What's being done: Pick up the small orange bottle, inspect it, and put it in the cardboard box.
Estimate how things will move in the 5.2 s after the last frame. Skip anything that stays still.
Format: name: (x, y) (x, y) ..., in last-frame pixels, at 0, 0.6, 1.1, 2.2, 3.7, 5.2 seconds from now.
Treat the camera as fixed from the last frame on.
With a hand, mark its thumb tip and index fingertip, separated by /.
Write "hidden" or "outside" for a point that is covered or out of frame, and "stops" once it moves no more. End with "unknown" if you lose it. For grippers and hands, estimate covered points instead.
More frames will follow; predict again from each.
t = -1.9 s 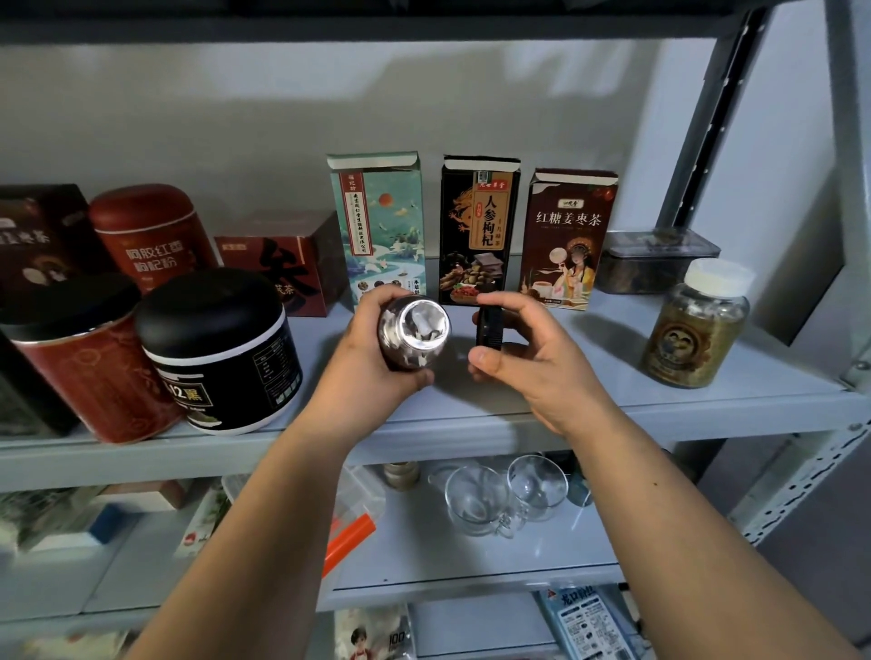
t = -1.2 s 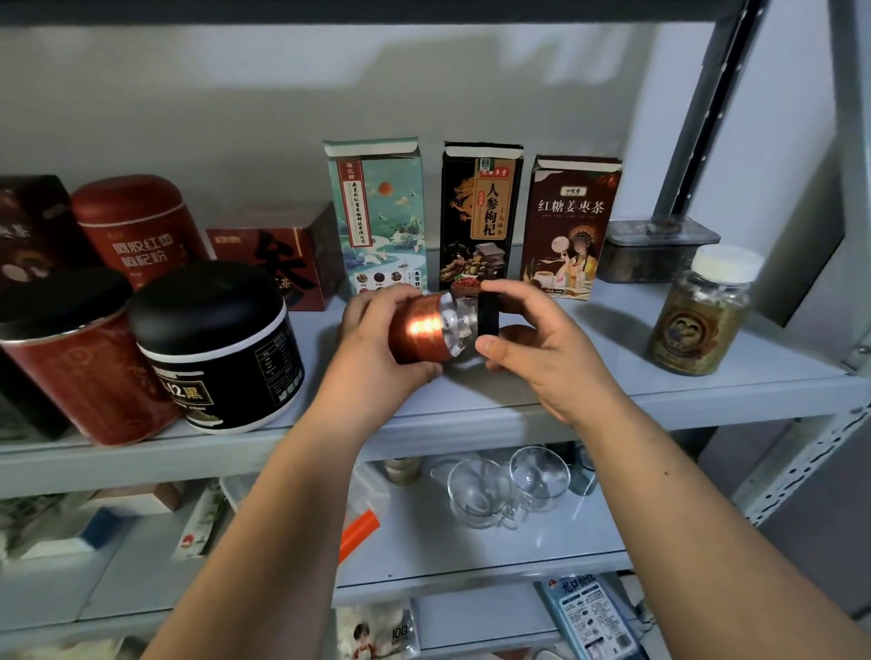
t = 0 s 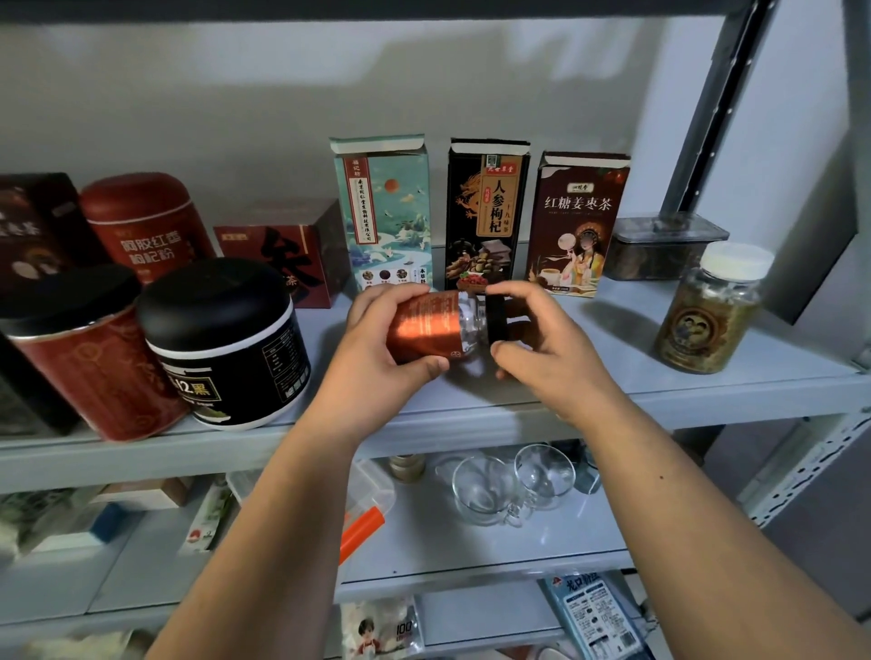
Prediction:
small orange bottle: (433, 325) (430, 323) (430, 324) (464, 321) hidden hidden
black bottle cap: (495, 318) (494, 315) (495, 313) (469, 247) hidden hidden
left hand: (440, 363)/(428, 289) (439, 362)/(425, 286) (441, 364)/(427, 288) (452, 337)/(438, 294) unknown
right hand: (488, 347)/(483, 292) (489, 299)/(487, 321) (481, 319)/(486, 301) (479, 331)/(498, 259) unknown

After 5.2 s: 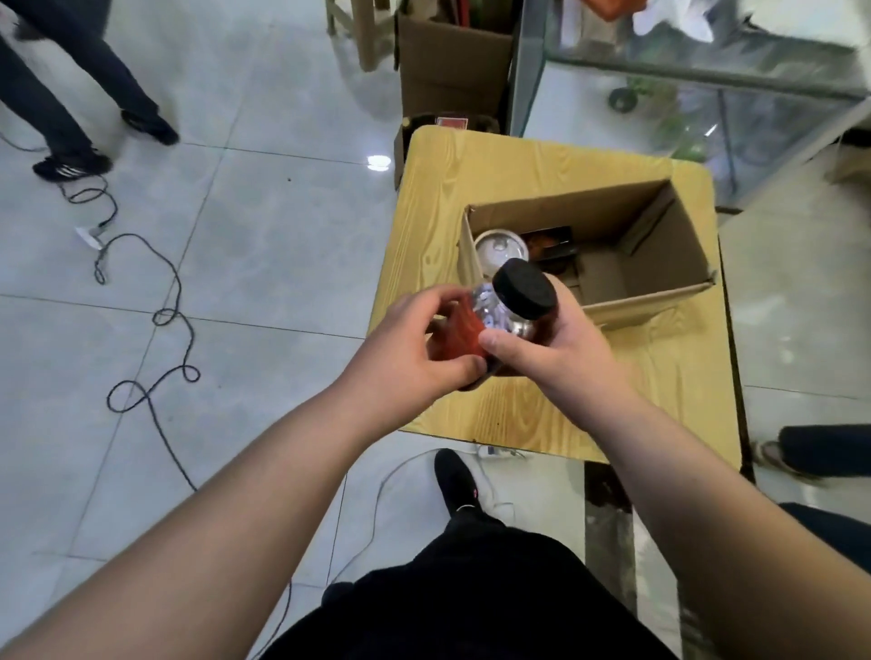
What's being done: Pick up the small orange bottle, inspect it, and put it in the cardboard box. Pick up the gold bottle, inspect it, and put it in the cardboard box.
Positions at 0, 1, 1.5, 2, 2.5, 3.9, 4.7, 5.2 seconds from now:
small orange bottle: (483, 331) (512, 306) (502, 295) (502, 295) hidden hidden hidden hidden
black bottle cap: (524, 288) (515, 299) (504, 289) (504, 289) (504, 289) hidden hidden hidden
open cardboard box: (585, 259) (593, 241) (591, 267) (592, 280) (592, 280) hidden hidden hidden
left hand: (482, 356)/(467, 281) (501, 315)/(478, 249) (471, 306)/(475, 246) (476, 316)/(468, 263) (315, 454)/(270, 383) unknown
right hand: (475, 335)/(502, 276) (512, 305)/(506, 281) (501, 306)/(501, 270) (510, 330)/(493, 281) (365, 449)/(310, 374) unknown

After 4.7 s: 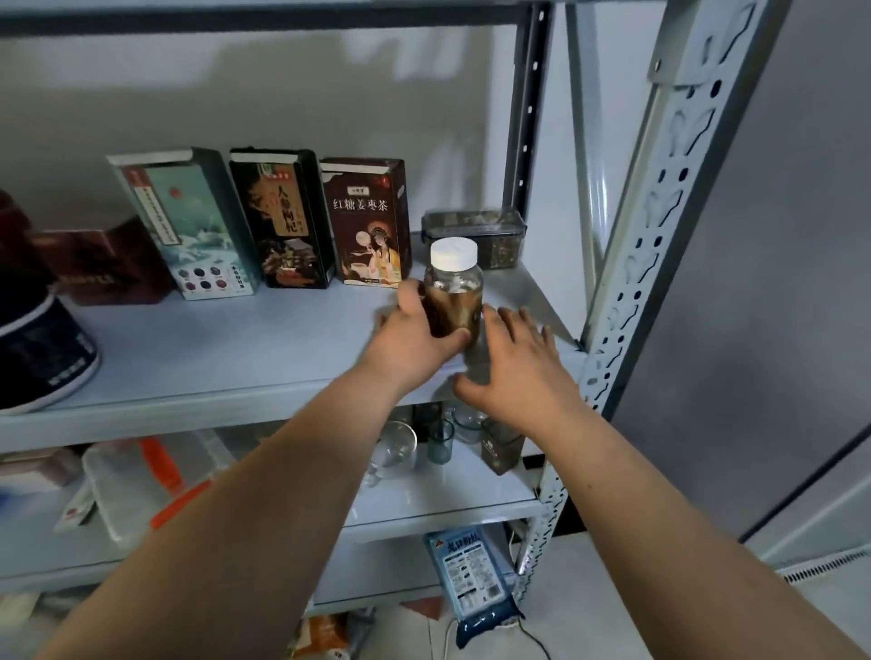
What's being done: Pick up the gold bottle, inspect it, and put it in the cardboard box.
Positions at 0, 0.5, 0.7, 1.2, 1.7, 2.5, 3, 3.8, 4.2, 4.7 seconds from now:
gold bottle: (453, 305) (355, 280) (352, 283) (348, 285) (356, 293) (356, 286) (367, 289) (375, 287) (374, 298) (370, 291)
white bottle cap: (453, 253) (342, 219) (339, 225) (330, 229) (344, 238) (342, 230) (356, 231) (360, 230) (367, 253) (368, 236)
left hand: (466, 333)/(419, 284) (356, 303)/(354, 271) (362, 302)/(364, 276) (353, 298)/(363, 278) (354, 300)/(348, 284) (362, 302)/(353, 275) (359, 305)/(350, 278) (350, 298)/(354, 279) (342, 285)/(344, 283) (360, 298)/(355, 282)
right hand: (453, 373)/(486, 302) (358, 315)/(381, 251) (344, 310)/(376, 255) (346, 309)/(373, 252) (370, 293)/(371, 253) (366, 280)/(364, 267) (378, 271)/(366, 270) (401, 268)/(378, 271) (396, 266)/(382, 276) (394, 268)/(379, 257)

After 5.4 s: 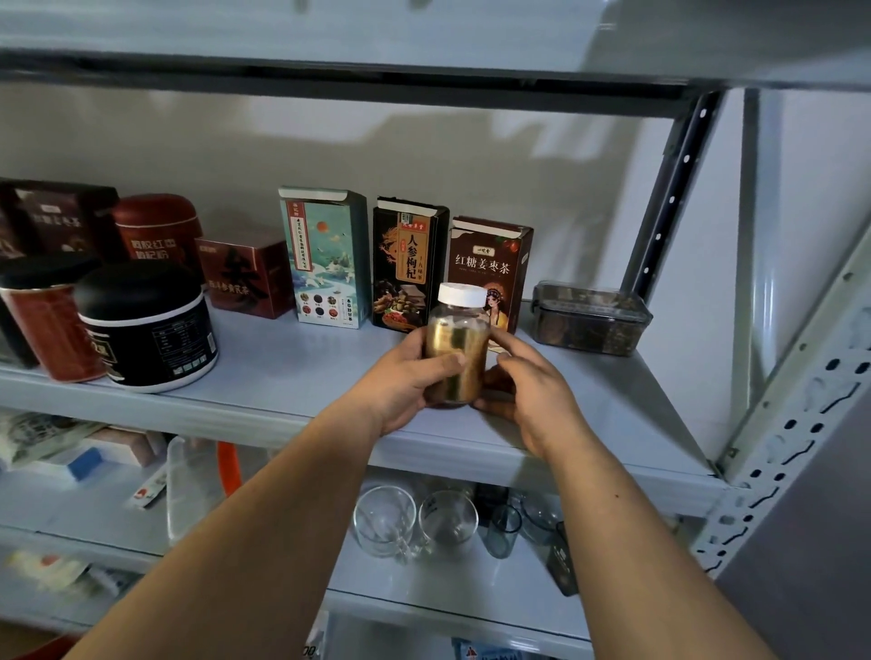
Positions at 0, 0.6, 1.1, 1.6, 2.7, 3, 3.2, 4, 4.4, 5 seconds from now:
gold bottle: (456, 357) (458, 371) (444, 417) (446, 449) (429, 477) (425, 492) (420, 501) (407, 508) (412, 516) (420, 516)
white bottle cap: (461, 294) (498, 348) (501, 397) (507, 419) (491, 459) (486, 469) (498, 499) (515, 512) (525, 515) (494, 535)
left hand: (467, 365)/(462, 334) (468, 409)/(449, 332) (449, 462)/(450, 403) (447, 489)/(445, 437) (451, 516)/(448, 403) (443, 535)/(440, 420) (432, 553)/(429, 442) (442, 575)/(403, 469) (439, 570)/(407, 470) (415, 564)/(417, 462)
right hand: (497, 357)/(480, 328) (540, 321)/(489, 346) (500, 381)/(490, 398) (504, 411)/(496, 425) (484, 468)/(477, 439) (478, 480)/(475, 466) (484, 538)/(483, 474) (512, 554)/(513, 476) (516, 557)/(521, 478) (478, 578)/(488, 490)

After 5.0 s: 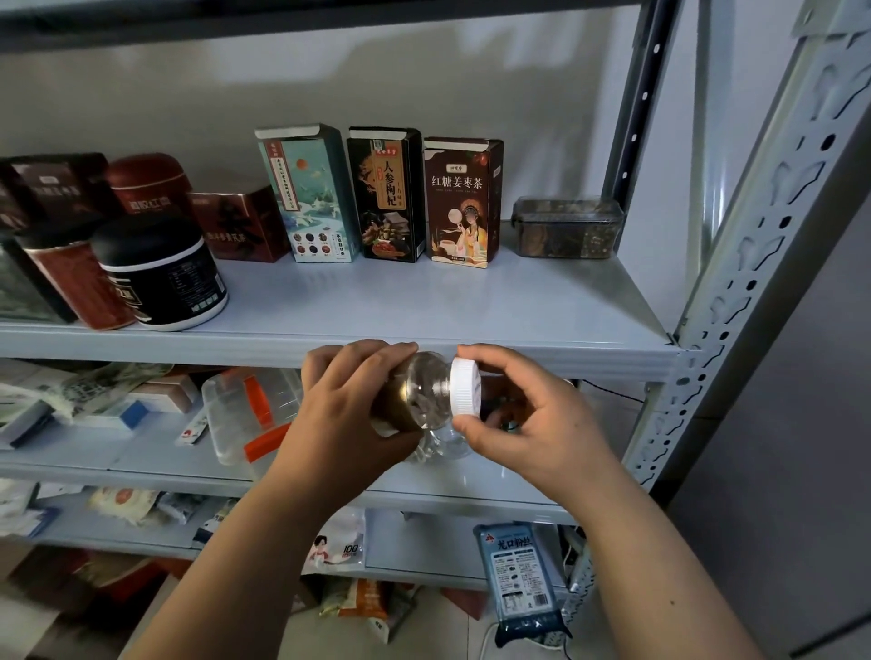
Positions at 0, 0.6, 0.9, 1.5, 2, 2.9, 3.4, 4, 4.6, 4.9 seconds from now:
gold bottle: (412, 393) (413, 395) (405, 396) (417, 406) (434, 424) (470, 483) (470, 650) hidden hidden hidden
white bottle cap: (465, 388) (466, 383) (459, 388) (465, 398) (475, 385) (489, 420) (522, 599) hidden hidden hidden
left hand: (413, 431)/(404, 350) (413, 430)/(419, 347) (413, 434)/(415, 346) (417, 444)/(422, 352) (455, 467)/(444, 376) (452, 471)/(472, 472) (482, 605)/(506, 621) outside unknown
right hand: (457, 423)/(456, 352) (455, 386)/(469, 393) (458, 432)/(453, 367) (472, 383)/(469, 402) (472, 379)/(473, 397) (487, 501)/(522, 428) outside/(574, 625) unknown

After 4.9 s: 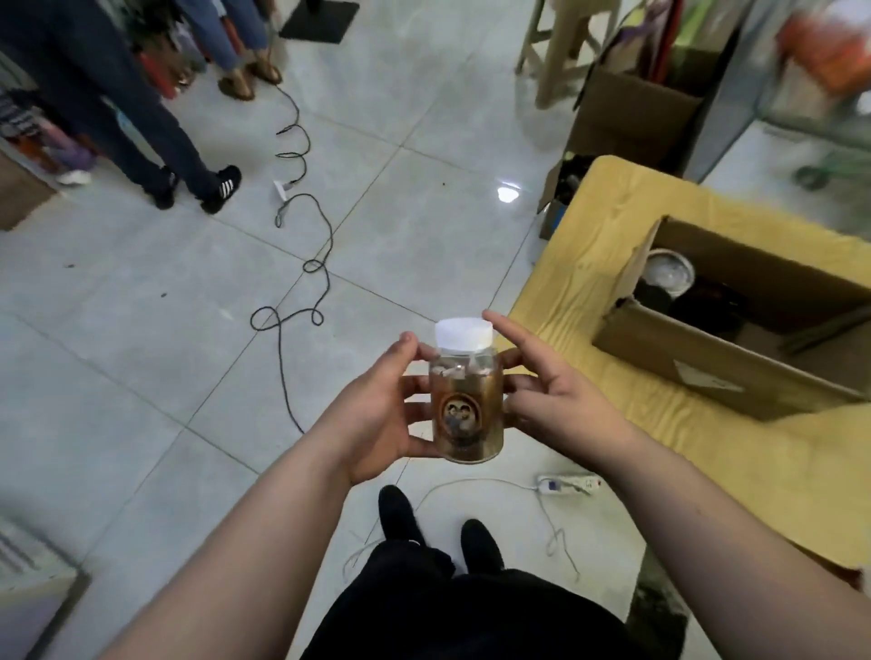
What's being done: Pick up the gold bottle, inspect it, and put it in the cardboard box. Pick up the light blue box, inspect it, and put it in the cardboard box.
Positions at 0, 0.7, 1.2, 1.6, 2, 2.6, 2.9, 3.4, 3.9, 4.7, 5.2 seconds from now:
gold bottle: (465, 406) (559, 355) (779, 289) (848, 280) (830, 308) (799, 311) (803, 311) (823, 306) hidden hidden hidden
white bottle cap: (463, 333) (591, 311) (815, 272) outside (849, 300) (815, 297) (820, 297) (842, 291) hidden hidden hidden
left hand: (417, 337)/(443, 369) (572, 307)/(571, 318) (771, 273)/(740, 273) (706, 312)/(706, 266) (695, 350)/(684, 304) (695, 351)/(686, 302) (691, 351)/(696, 300) (654, 343)/(655, 287) (383, 464)/(327, 398) outside unknown
right hand: (500, 403)/(475, 320) (600, 322)/(581, 303) (721, 316)/(746, 257) (800, 304)/(841, 266) (812, 329)/(835, 287) (808, 328)/(817, 305) (797, 331)/(814, 306) (696, 338)/(706, 277) (426, 445)/(390, 372) outside unknown

